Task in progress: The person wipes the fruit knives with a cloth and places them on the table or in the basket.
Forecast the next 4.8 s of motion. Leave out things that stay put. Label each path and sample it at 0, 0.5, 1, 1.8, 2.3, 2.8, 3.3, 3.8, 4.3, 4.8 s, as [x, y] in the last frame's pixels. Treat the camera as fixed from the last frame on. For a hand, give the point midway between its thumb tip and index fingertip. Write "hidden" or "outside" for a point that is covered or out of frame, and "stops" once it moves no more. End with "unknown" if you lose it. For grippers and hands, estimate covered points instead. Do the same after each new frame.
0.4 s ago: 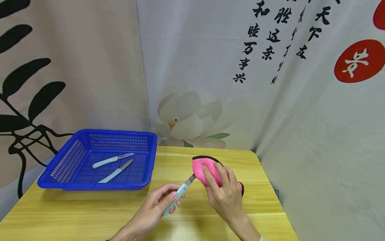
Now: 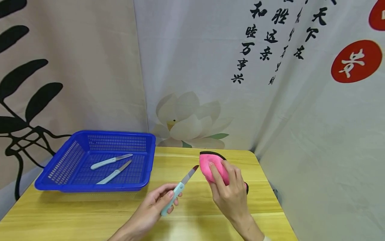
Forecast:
fruit knife with light blue handle: [179, 189] [174, 200] [178, 193] [181, 191] [181, 190] [178, 195] [181, 192] [182, 191] [180, 190] [176, 196]
pink cloth with black trim: [217, 170] [195, 187] [197, 184] [211, 173] [215, 175] [197, 185] [201, 180] [208, 174] [218, 169] [195, 188]
right hand: [206, 171] [186, 190] [188, 186] [201, 173] [206, 176] [188, 189] [193, 181] [198, 175] [207, 169] [187, 190]

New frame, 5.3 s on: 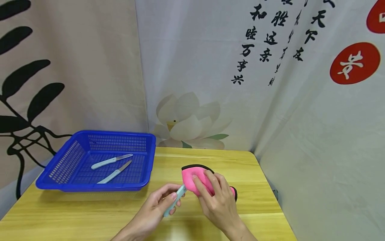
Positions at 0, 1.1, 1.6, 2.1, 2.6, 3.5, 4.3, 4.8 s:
fruit knife with light blue handle: [181, 191] [179, 187] [176, 198] [180, 192] [181, 191] [177, 190] [179, 193] [180, 193]
pink cloth with black trim: [202, 181] [209, 178] [195, 187] [200, 182] [207, 175] [198, 187] [199, 184] [206, 177]
right hand: [192, 183] [200, 179] [187, 191] [191, 184] [197, 175] [189, 188] [190, 186] [196, 179]

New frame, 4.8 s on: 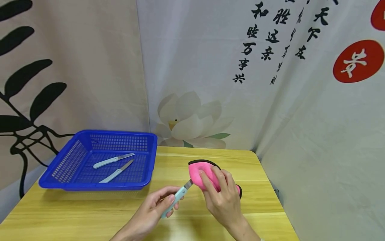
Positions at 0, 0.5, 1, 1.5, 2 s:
fruit knife with light blue handle: [181, 192] [175, 196] [147, 178] [128, 159] [129, 152]
pink cloth with black trim: [208, 176] [219, 171] [222, 179] [225, 185] [229, 187]
left hand: [176, 193] [169, 196] [142, 179] [123, 161] [126, 154]
right hand: [198, 178] [209, 171] [217, 178] [220, 184] [224, 186]

